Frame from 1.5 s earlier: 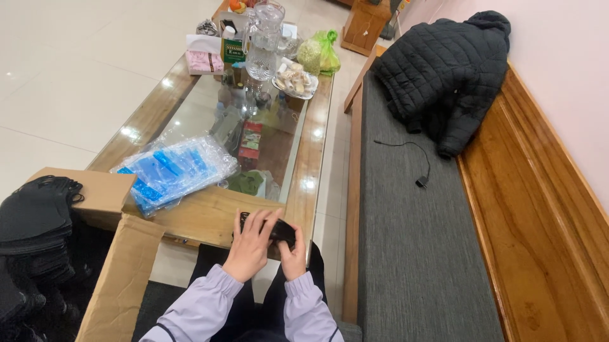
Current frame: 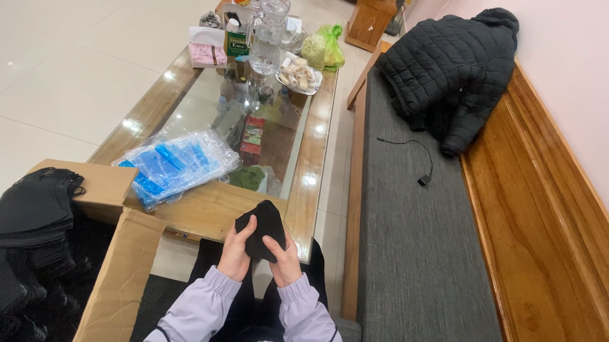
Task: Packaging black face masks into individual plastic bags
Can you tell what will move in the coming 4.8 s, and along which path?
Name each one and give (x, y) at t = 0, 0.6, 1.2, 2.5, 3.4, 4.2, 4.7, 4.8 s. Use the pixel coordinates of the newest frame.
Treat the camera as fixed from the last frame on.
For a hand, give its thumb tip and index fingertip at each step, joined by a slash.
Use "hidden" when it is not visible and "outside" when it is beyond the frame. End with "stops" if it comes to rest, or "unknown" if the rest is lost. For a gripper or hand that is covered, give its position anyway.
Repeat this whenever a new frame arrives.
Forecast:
stack of black face masks: (262, 231) (284, 221) (279, 221) (280, 228) (281, 228) (267, 239) (260, 230) (258, 231)
clear plastic bag with blue strip: hidden hidden (166, 176) (231, 212) (251, 204) (242, 222) (258, 224) (260, 226)
left hand: (254, 217)/(257, 212) (245, 201)/(227, 181) (196, 195)/(196, 189) (254, 221)/(252, 221) (276, 236)/(271, 226) (244, 228)/(244, 219) (262, 242)/(260, 227) (268, 246)/(268, 230)
right hand: (265, 237)/(269, 217) (286, 222)/(291, 218) (281, 223)/(287, 221) (280, 231)/(291, 224) (281, 227)/(289, 218) (272, 247)/(277, 225) (277, 234)/(283, 220) (277, 236)/(280, 220)

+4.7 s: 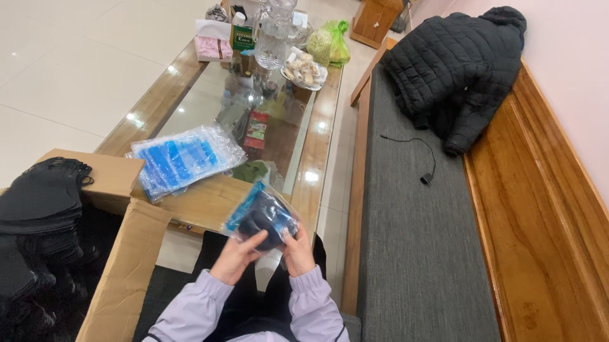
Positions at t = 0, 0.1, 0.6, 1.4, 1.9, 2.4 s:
stack of black face masks: (264, 223) (261, 224) (255, 244) (270, 218) (276, 226) (279, 227)
clear plastic bag with blue strip: (262, 218) (263, 220) (256, 244) (270, 218) (276, 226) (278, 227)
left hand: (266, 235)/(264, 220) (272, 239)/(272, 223) (254, 241)/(254, 225) (266, 229)/(264, 194) (269, 222)/(270, 208) (272, 227)/(276, 212)

